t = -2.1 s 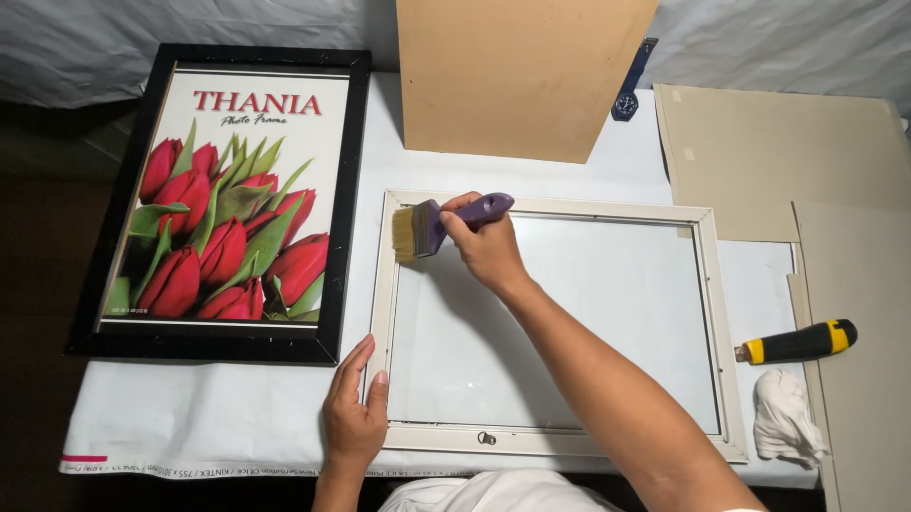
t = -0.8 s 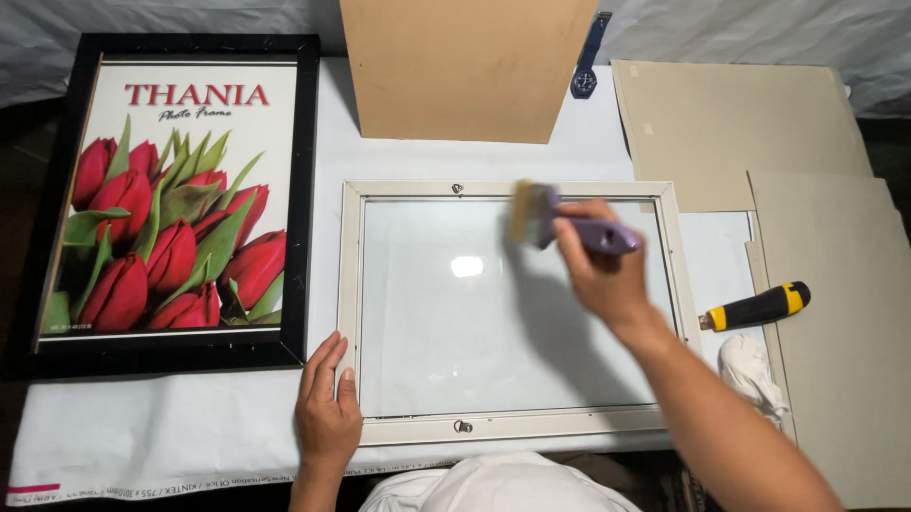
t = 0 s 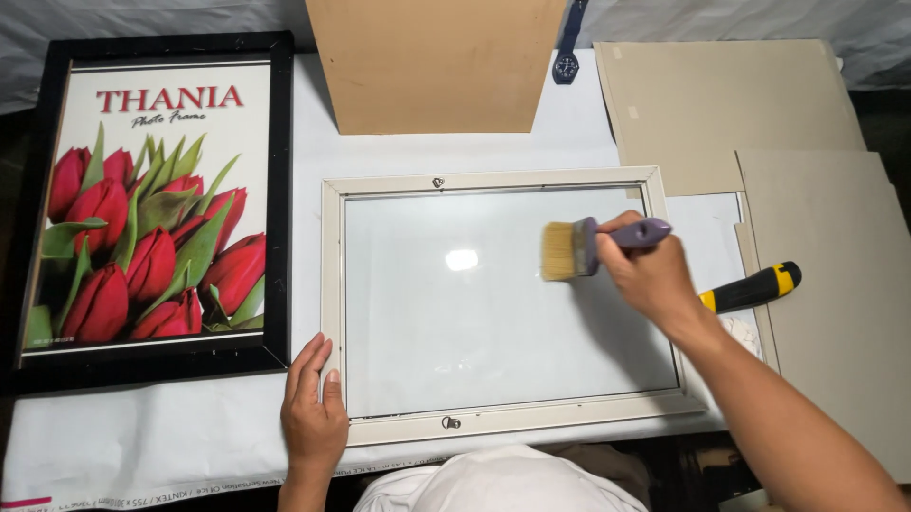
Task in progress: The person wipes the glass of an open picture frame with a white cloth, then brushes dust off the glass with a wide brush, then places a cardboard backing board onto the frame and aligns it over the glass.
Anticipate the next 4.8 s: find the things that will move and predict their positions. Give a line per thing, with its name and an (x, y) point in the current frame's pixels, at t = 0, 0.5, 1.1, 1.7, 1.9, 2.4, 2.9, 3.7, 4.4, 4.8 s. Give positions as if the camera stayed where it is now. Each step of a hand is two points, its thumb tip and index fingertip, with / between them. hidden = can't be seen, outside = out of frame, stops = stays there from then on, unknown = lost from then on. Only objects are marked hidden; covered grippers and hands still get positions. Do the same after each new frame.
wide brush with purple handle: (589, 246) (672, 237) (385, 309) (707, 298) (676, 298) (375, 357) (668, 333) (381, 390) (734, 362) (666, 191)
right hand: (605, 240)/(597, 244) (675, 250)/(682, 255) (401, 307)/(395, 304) (720, 296)/(716, 298) (681, 307)/(681, 301) (383, 369)/(380, 357) (689, 337)/(678, 328) (393, 399)/(388, 388) (759, 362)/(749, 362) (669, 184)/(672, 179)

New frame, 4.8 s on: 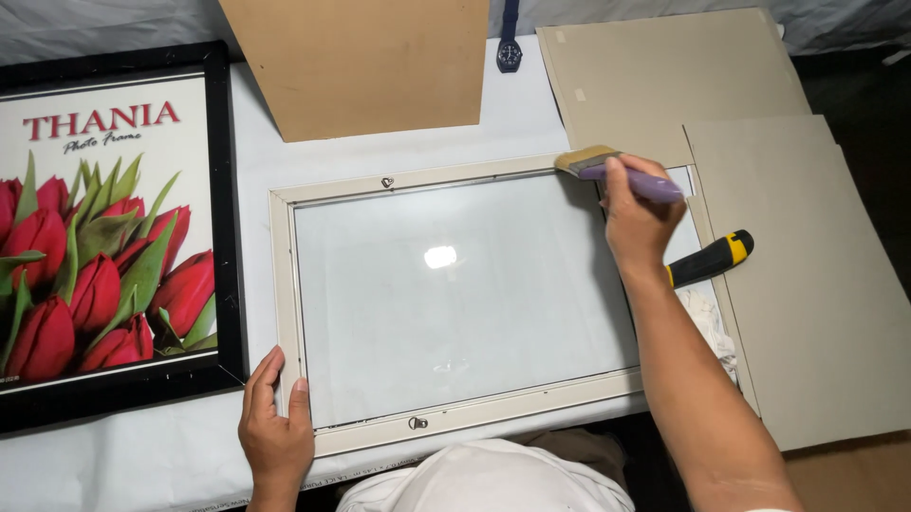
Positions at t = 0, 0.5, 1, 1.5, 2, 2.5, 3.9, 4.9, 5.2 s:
wide brush with purple handle: (609, 171) (659, 343) (564, 184) (560, 316) (560, 331) (487, 273) (468, 403) (416, 406) (417, 454)
left hand: (299, 385)/(279, 357) (299, 382)/(282, 355) (300, 379)/(282, 353) (302, 378)/(285, 351) (300, 380)/(283, 351) (299, 378)/(282, 347) (299, 375)/(282, 347) (297, 373)/(280, 346) (292, 363)/(276, 335)
right hand: (611, 163)/(614, 158) (675, 336)/(670, 349) (567, 197)/(573, 179) (575, 324)/(570, 325) (567, 329)/(559, 337) (491, 285)/(495, 282) (471, 412)/(483, 416) (416, 426)/(426, 420) (423, 463)/(439, 462)

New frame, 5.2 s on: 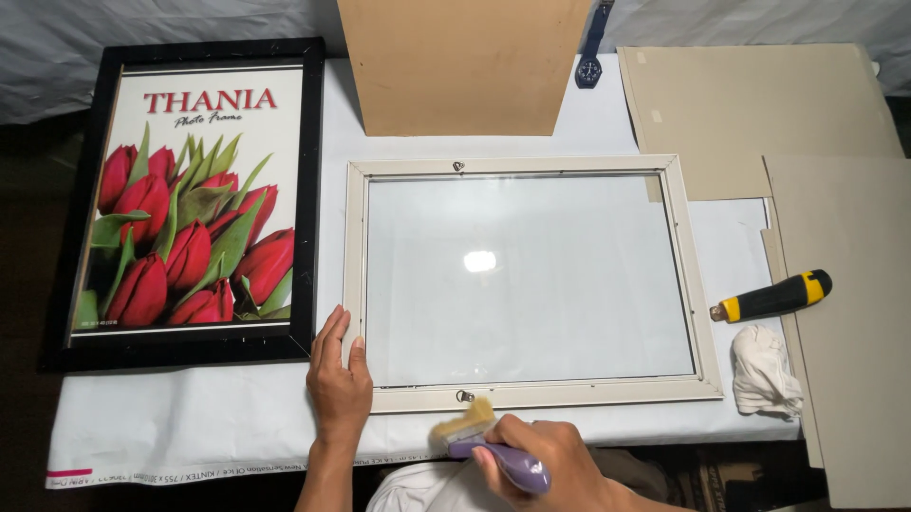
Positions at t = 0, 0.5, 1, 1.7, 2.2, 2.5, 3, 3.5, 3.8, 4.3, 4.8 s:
wide brush with purple handle: (477, 442) (423, 171) (428, 406) (394, 276) (419, 270) (396, 204) (669, 194) (595, 172) (404, 187) (715, 180) (513, 212)
left hand: (358, 344)/(347, 316) (359, 341)/(347, 311) (360, 336)/(349, 309) (361, 254)/(364, 208) (360, 259)/(358, 208) (354, 254)/(354, 202) (360, 267)/(360, 207) stops
right hand: (481, 452)/(498, 453) (412, 177)/(424, 173) (423, 413)/(432, 411) (383, 290)/(397, 282) (429, 278)/(419, 265) (401, 201)/(389, 191) (681, 190)/(672, 181) (592, 165)/(588, 159) (408, 182)/(403, 173) (735, 169)/(732, 163) (524, 213)/(514, 208)

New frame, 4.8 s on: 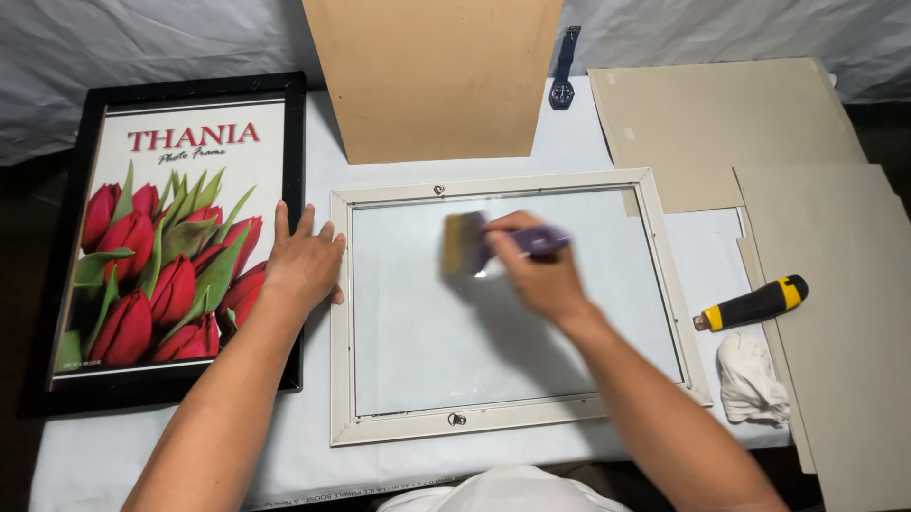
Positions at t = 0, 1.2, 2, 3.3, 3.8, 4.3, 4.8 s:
wide brush with purple handle: (484, 242) (659, 257) (665, 306) (704, 367) (718, 224) (361, 205) (677, 293)
right hand: (495, 242)/(485, 237) (652, 249)/(646, 251) (680, 296)/(668, 296) (723, 366)/(704, 363) (721, 222)/(719, 221) (370, 224)/(374, 211) (690, 247)/(680, 281)

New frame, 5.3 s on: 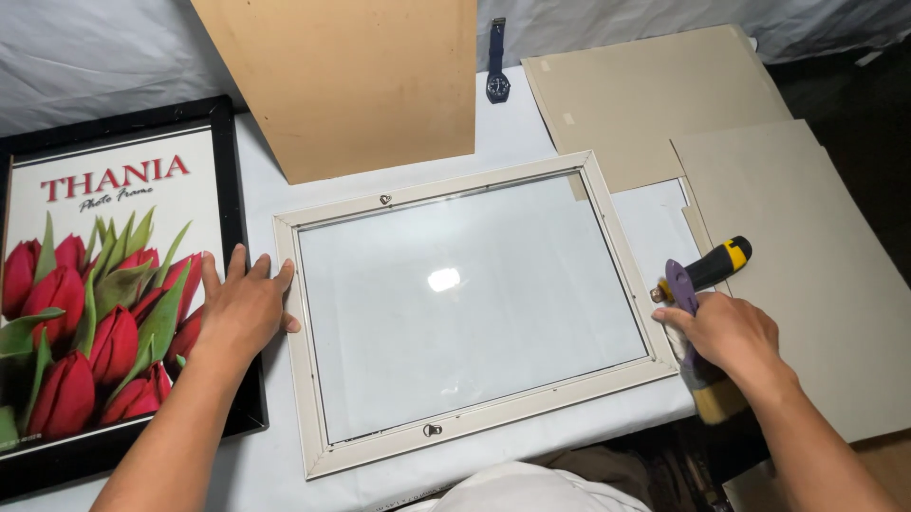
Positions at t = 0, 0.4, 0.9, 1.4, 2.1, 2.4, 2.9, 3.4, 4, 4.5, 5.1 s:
wide brush with purple handle: (693, 334) (674, 276) (660, 217) stops
cardboard sheet with tulip print: (649, 102) (649, 102) (649, 102) (649, 102) (649, 102) (649, 102) (656, 104) (654, 86) (636, 125) (639, 121) (756, 30)
left hand: (292, 321)/(284, 266) (290, 324)/(282, 268) (430, 251)/(387, 210) (431, 238)/(396, 212) (468, 232)/(429, 199) (527, 223)/(489, 190) (512, 216)/(486, 176) (502, 216)/(479, 179) (544, 205)/(524, 198) (553, 207)/(548, 190) (557, 184)/(543, 177)
right hand: (655, 311)/(691, 342) (634, 237)/(676, 256) (573, 171)/(582, 161) (554, 154)/(576, 153) (572, 130)/(579, 134) (675, 134)/(671, 152) (693, 157)/(685, 155) (732, 108)/(732, 100) (612, 214)/(616, 232) (585, 213)/(581, 194) (830, 52)/(811, 55)

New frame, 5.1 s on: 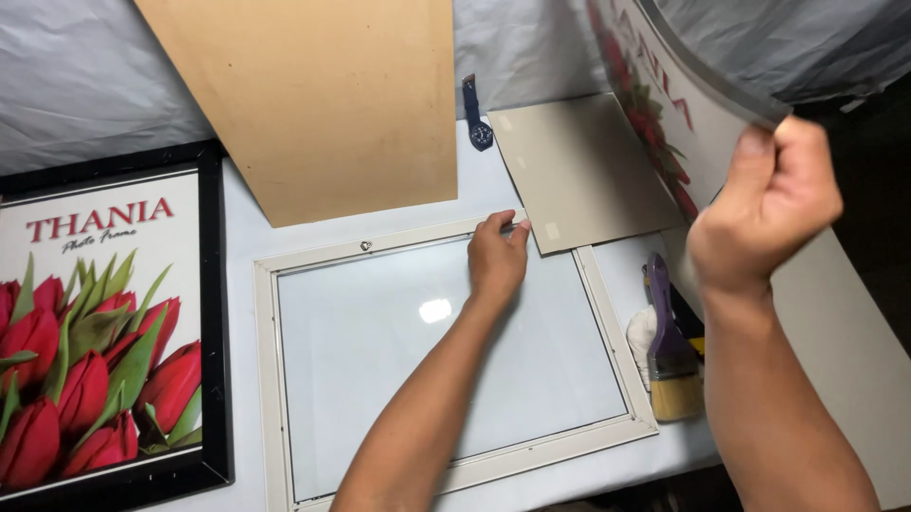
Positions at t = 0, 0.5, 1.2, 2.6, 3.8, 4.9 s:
cardboard sheet with tulip print: (683, 107) (464, 386) (423, 367) (426, 346) (426, 346) (421, 352)
beige cardboard sheet with tape: (591, 171) (604, 169) (641, 142) (632, 152) stops
left hand: (524, 227)/(511, 218) (306, 389)/(293, 354) (261, 386)/(253, 358) (290, 369)/(269, 344) (376, 304)/(345, 269) (348, 377)/(313, 340)
right hand: (757, 129)/(740, 129) outside (661, 199)/(653, 190) (552, 324)/(572, 292) (430, 293)/(434, 254) (498, 331)/(516, 280)

